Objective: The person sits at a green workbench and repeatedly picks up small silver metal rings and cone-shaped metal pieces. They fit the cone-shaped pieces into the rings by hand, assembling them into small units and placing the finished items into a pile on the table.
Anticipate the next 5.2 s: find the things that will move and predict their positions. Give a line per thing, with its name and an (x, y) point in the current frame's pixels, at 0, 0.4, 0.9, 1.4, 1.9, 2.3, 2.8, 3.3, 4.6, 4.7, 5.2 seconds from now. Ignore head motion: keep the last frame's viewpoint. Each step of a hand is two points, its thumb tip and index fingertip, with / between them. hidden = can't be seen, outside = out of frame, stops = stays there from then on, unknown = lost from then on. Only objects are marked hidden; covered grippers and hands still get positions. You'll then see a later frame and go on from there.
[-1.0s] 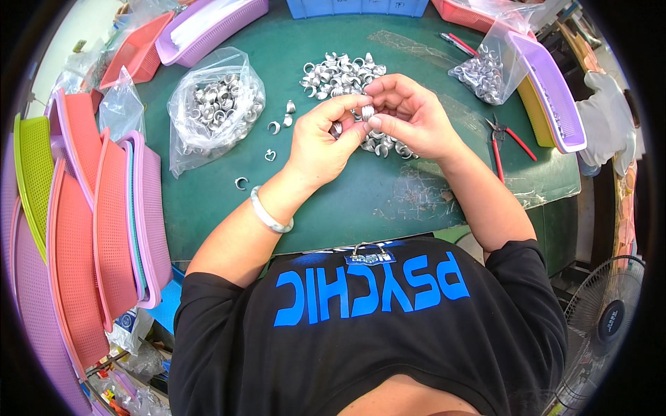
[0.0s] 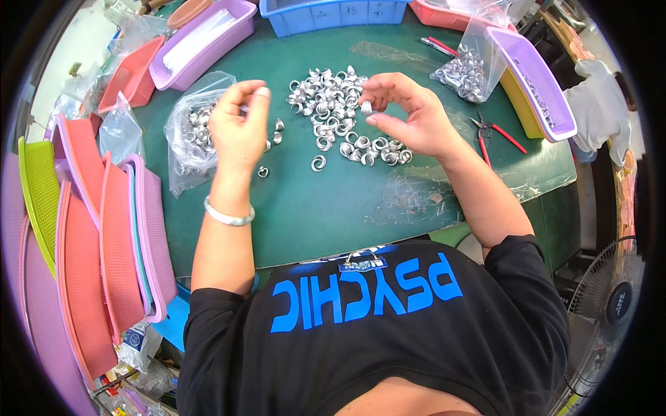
ribbed silver ring: (366, 108) (365, 109) (360, 118) (356, 124) (357, 127) (357, 130) (389, 88) hidden hidden hidden hidden
left hand: (263, 91)/(261, 87) (215, 105)/(212, 105) (354, 117)/(353, 116) (350, 123)/(352, 119) (349, 125)/(353, 121) (348, 127)/(351, 125) (325, 126)/(333, 126) (328, 126)/(330, 126) (331, 110)/(334, 107) (328, 109)/(332, 106) (331, 119)/(335, 114)
right hand: (373, 120)/(367, 88) (369, 120)/(364, 92) (366, 129)/(360, 101) (365, 133)/(356, 105) (364, 133)/(357, 107) (365, 137)/(354, 111) (397, 99)/(391, 78) (496, 31)/(490, 18) (344, 94)/(339, 83) (341, 94)/(337, 87) (342, 106)/(335, 99)

